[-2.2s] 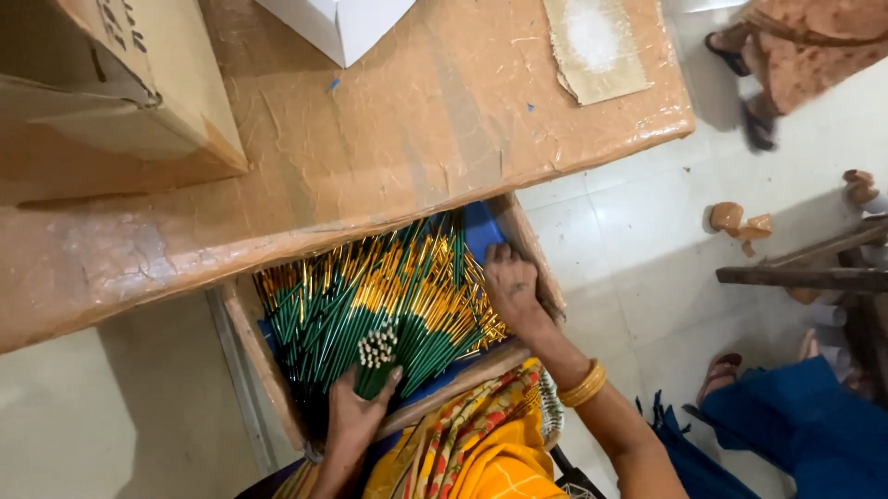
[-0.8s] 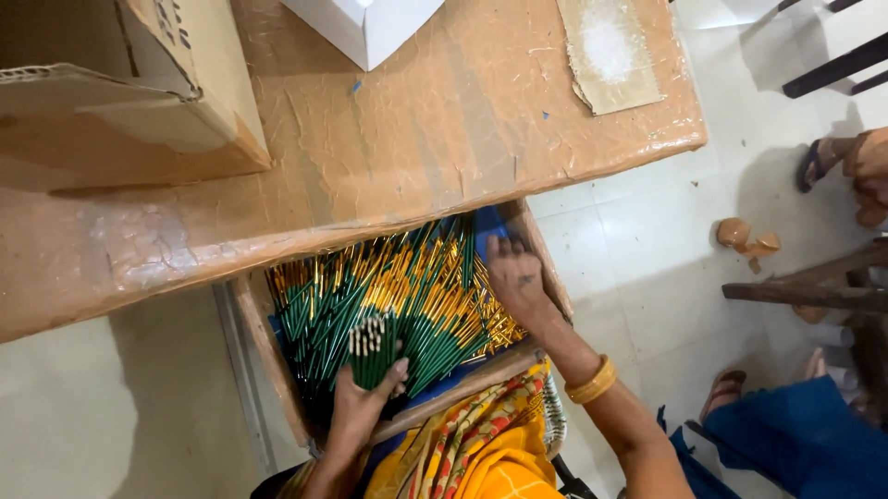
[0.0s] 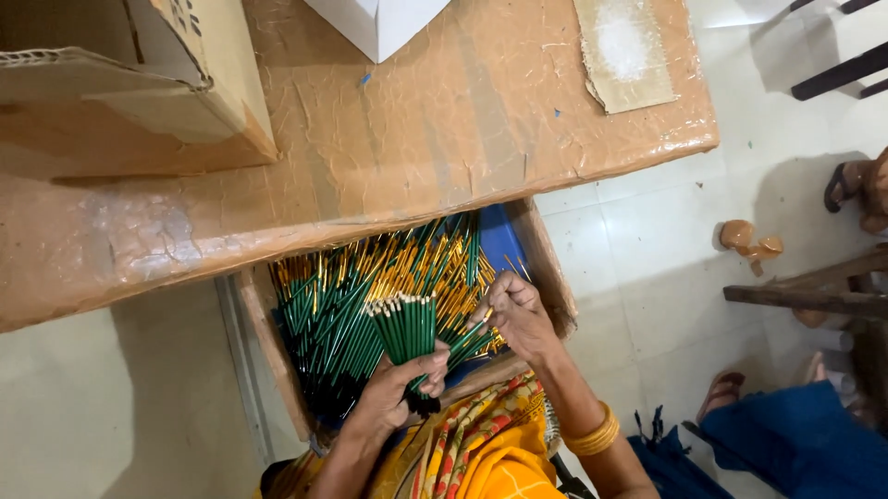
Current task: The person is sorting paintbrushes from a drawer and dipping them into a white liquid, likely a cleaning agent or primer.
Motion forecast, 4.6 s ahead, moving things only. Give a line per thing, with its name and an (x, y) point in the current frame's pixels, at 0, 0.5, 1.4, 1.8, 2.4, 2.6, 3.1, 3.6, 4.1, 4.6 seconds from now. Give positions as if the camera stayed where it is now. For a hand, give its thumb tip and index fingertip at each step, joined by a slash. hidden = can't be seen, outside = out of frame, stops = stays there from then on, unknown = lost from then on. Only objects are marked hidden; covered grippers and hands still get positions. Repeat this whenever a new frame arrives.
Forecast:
bundle of green paintbrush handles: (407, 333) (438, 376) (398, 335) (406, 339) (396, 356) (383, 357) (399, 327) (432, 353) (378, 338) (410, 319)
left hand: (441, 360)/(445, 352) (439, 375)/(430, 363) (434, 352)/(434, 348) (442, 358)/(441, 356) (410, 371)/(383, 353) (406, 370)/(380, 348) (434, 345)/(437, 338) (427, 362)/(419, 335) (399, 353)/(395, 337) (445, 339)/(445, 328)
right hand: (496, 295)/(494, 302) (476, 304)/(474, 312) (485, 292)/(484, 290) (478, 307)/(481, 309) (489, 259)/(482, 249) (496, 264)/(491, 252) (490, 277)/(488, 286) (479, 288)/(483, 288) (516, 277)/(511, 259) (501, 280)/(499, 284)

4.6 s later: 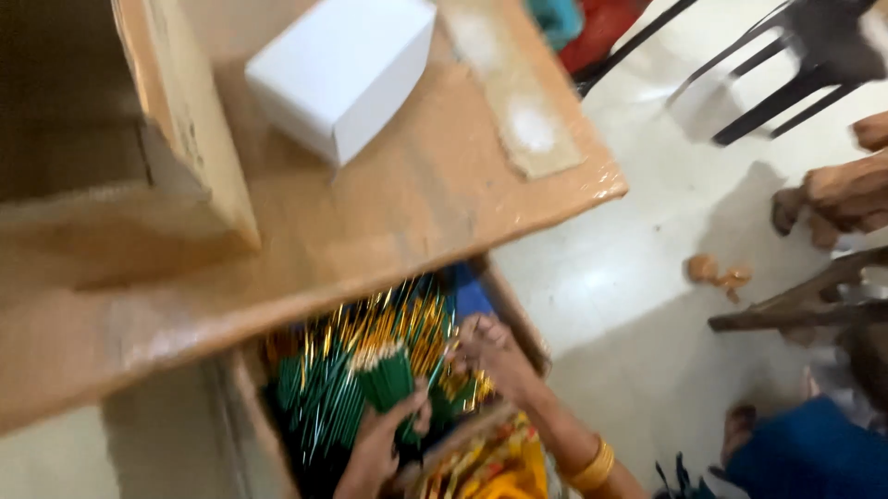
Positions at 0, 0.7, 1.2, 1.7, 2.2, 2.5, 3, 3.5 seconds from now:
bundle of green paintbrush handles: (386, 380) (391, 386) (375, 405) (386, 406) (387, 404) (388, 395) (396, 400) (374, 432)
left hand: (420, 394)/(420, 383) (428, 406)/(430, 399) (405, 417)/(399, 413) (414, 419)/(412, 404) (414, 422)/(407, 415) (420, 411)/(421, 401) (427, 415)/(429, 408) (394, 444)/(387, 427)
right hand: (464, 330)/(463, 335) (461, 351)/(463, 356) (489, 351)/(496, 342) (497, 359)/(494, 349) (491, 346)/(490, 335) (471, 344)/(468, 343) (460, 363)/(459, 367) (457, 336)/(451, 322)

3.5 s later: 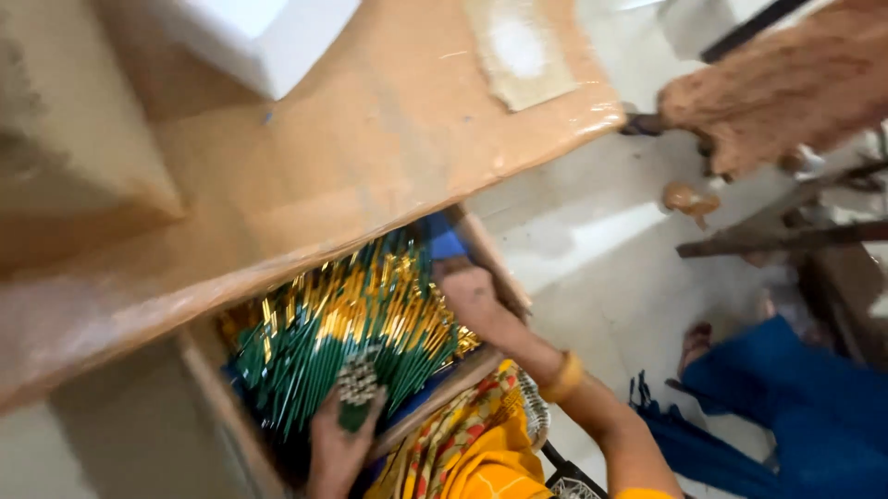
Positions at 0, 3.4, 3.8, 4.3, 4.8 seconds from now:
bundle of green paintbrush handles: (357, 391) (364, 356) (346, 390) (335, 379) (365, 356)
left hand: (378, 401)/(371, 384) (401, 386)/(397, 374) (382, 393)/(379, 383) (372, 382)/(369, 377) (401, 370)/(404, 357)
right hand: (442, 287)/(436, 273) (439, 358)/(431, 349) (486, 303)/(487, 289) (476, 294)/(470, 280) (454, 296)/(453, 296)

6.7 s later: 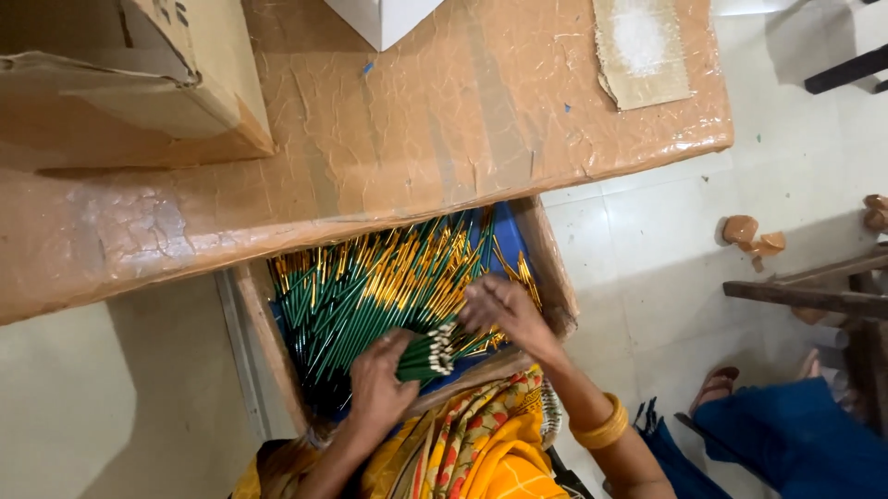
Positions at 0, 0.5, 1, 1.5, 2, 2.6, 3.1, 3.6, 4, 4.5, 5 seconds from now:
bundle of green paintbrush handles: (426, 355) (360, 341) (389, 332) (370, 363) (379, 332) (381, 371) (350, 340) (390, 331) (373, 357) (360, 325) (391, 319)
left hand: (419, 361)/(421, 346) (391, 353)/(392, 341) (428, 344)/(430, 337) (386, 371)/(372, 361) (412, 346)/(419, 336) (394, 376)/(389, 357) (387, 349)/(389, 332) (425, 345)/(429, 337) (391, 364)/(384, 346) (399, 338)/(400, 333) (426, 336)/(429, 330)
right hand: (474, 291)/(471, 302) (490, 245)/(495, 237) (471, 288)/(470, 292) (495, 262)/(495, 252) (477, 280)/(474, 284) (484, 285)/(487, 278) (497, 264)/(497, 258) (471, 294)/(468, 300) (501, 281)/(503, 276) (497, 274)/(497, 277) (486, 281)/(483, 283)

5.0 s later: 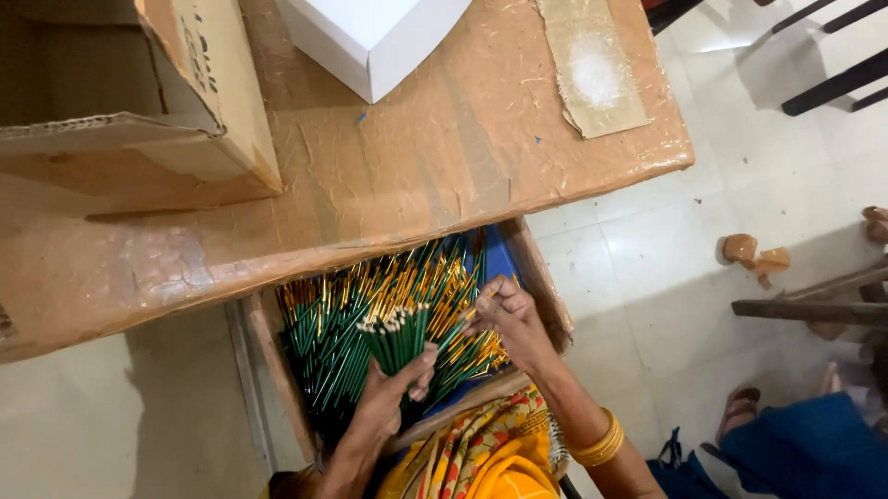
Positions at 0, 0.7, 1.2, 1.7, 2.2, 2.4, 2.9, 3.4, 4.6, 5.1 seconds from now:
bundle of green paintbrush handles: (397, 342) (371, 374) (395, 344) (408, 345) (410, 378) (371, 380) (393, 350) (397, 353) (390, 354) (393, 383)
left hand: (430, 356)/(434, 351) (386, 382)/(384, 374) (427, 354)/(431, 339) (441, 358)/(444, 349) (405, 392)/(406, 367) (391, 382)/(389, 373) (425, 359)/(431, 344) (426, 366)/(433, 355) (421, 365)/(427, 354) (395, 391)/(393, 366)
right hand: (482, 298)/(480, 301) (509, 303)/(507, 291) (500, 297)/(504, 297) (491, 300)/(494, 306) (490, 295)/(491, 291) (499, 287)/(494, 281) (478, 301)/(477, 302) (466, 324)/(467, 324) (466, 311)/(464, 316) (492, 295)/(497, 291)

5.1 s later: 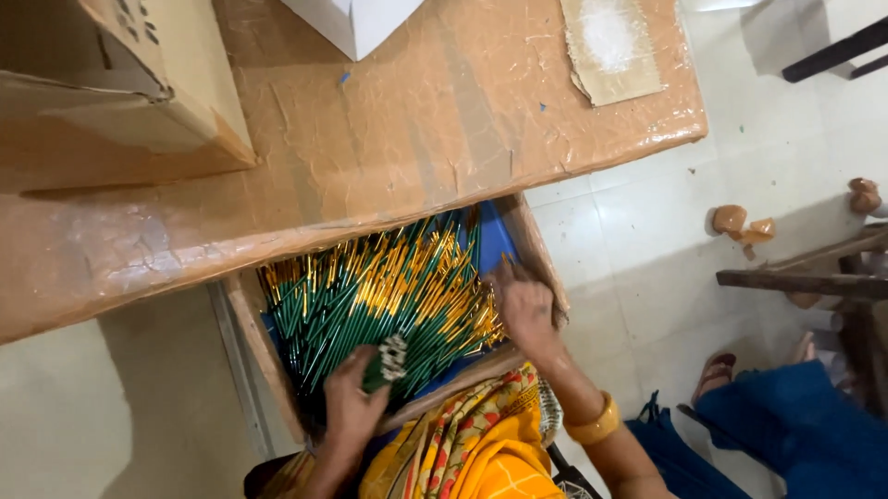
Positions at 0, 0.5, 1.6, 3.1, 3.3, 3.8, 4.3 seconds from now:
bundle of green paintbrush handles: (384, 365) (359, 339) (353, 350) (412, 357) (464, 357) (511, 321) (378, 340)
left hand: (386, 372)/(385, 348) (397, 349)/(400, 336) (378, 355)/(380, 339) (415, 364)/(418, 342) (484, 350)/(482, 321) (517, 338)/(525, 283) (407, 341)/(410, 323)
right hand: (491, 279)/(496, 275) (490, 279)/(489, 274) (517, 274)/(509, 262) (522, 296)/(522, 292) (528, 302)/(524, 292) (509, 321)/(510, 296) (491, 289)/(491, 284)

